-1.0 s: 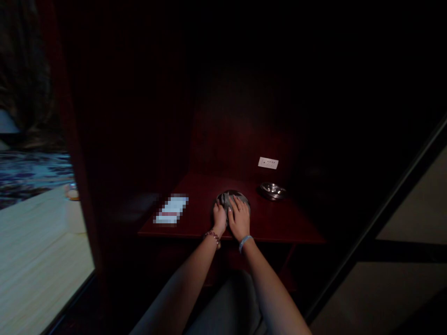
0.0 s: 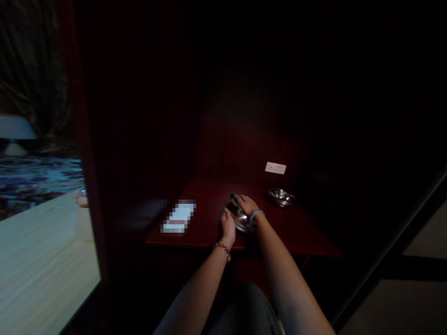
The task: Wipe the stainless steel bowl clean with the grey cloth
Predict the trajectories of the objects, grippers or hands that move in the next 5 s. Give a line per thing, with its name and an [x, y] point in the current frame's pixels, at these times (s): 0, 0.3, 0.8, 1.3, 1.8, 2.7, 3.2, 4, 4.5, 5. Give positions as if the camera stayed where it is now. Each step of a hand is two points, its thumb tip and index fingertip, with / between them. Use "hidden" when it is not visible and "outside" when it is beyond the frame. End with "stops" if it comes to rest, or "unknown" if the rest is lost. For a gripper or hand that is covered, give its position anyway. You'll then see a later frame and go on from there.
large stainless steel bowl: [239, 215] [240, 217] [239, 214] [243, 213] [249, 212] [259, 207] [253, 206] [256, 207] [247, 200] [253, 203]
grey cloth: [236, 202] [246, 205] [255, 216] [254, 215] [262, 215] [266, 229] [281, 221] [279, 215] [275, 220] [267, 223]
right hand: [238, 202]/[234, 201] [249, 200]/[246, 199] [257, 219]/[258, 206] [259, 227]/[252, 206] [266, 225]/[264, 205] [268, 215]/[267, 212] [286, 218]/[280, 214] [273, 217]/[281, 212] [288, 216]/[273, 211] [277, 213]/[269, 207]

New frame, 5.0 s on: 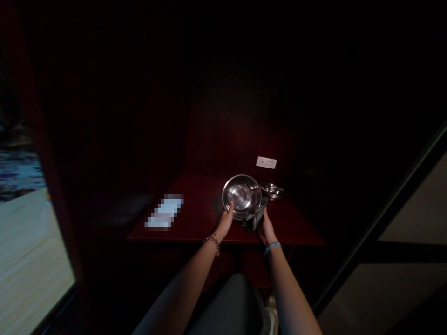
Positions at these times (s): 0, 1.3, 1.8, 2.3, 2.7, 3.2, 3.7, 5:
large stainless steel bowl: [242, 197] [249, 194] [241, 191] [243, 194] [247, 194] [246, 193] [250, 193] [246, 193]
grey cloth: [256, 216] [248, 209] [241, 211] [242, 212] [247, 210] stops
right hand: [265, 206]/[258, 201] [249, 204]/[246, 203] [240, 207]/[238, 202] [244, 207]/[243, 204] [249, 206]/[247, 205] [246, 207]/[244, 205] [250, 206]/[249, 205] [247, 206]/[245, 204]

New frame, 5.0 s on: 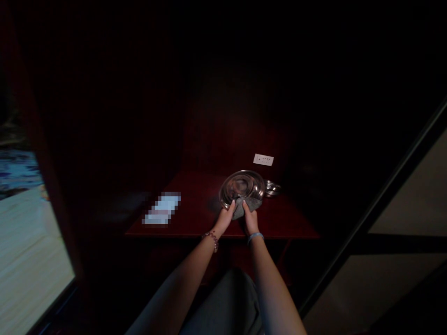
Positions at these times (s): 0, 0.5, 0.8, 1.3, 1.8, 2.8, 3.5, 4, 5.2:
left hand: [236, 201]/[237, 201] [227, 197]/[230, 196] [238, 204]/[238, 201] [233, 200]/[236, 206] [240, 205]/[239, 206] [230, 200]/[234, 207] [234, 203]/[234, 206] stops

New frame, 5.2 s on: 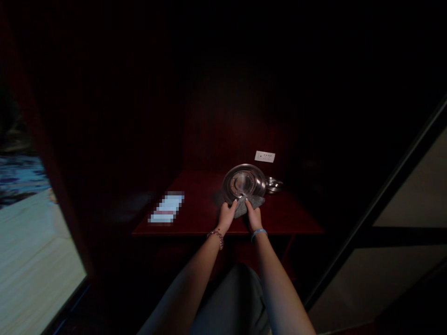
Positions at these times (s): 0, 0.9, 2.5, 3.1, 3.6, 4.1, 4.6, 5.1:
left hand: [237, 201]/[237, 204] [238, 202]/[238, 205] [240, 200]/[242, 199] [227, 194]/[232, 197] [238, 198]/[244, 201] [234, 196]/[236, 193] [236, 197]/[240, 198] [240, 199]/[240, 196]

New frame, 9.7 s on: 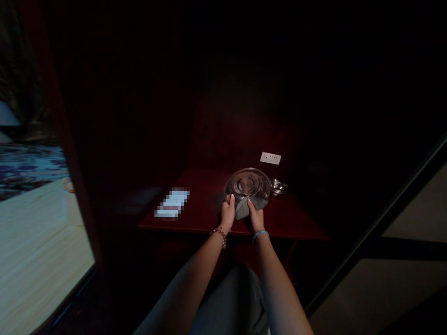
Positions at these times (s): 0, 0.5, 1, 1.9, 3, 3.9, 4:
left hand: [236, 196]/[240, 201] [246, 201]/[246, 199] [236, 196]/[240, 198] [231, 195]/[234, 193] [245, 204]/[243, 199] [238, 199]/[240, 201] [238, 199]/[240, 200]

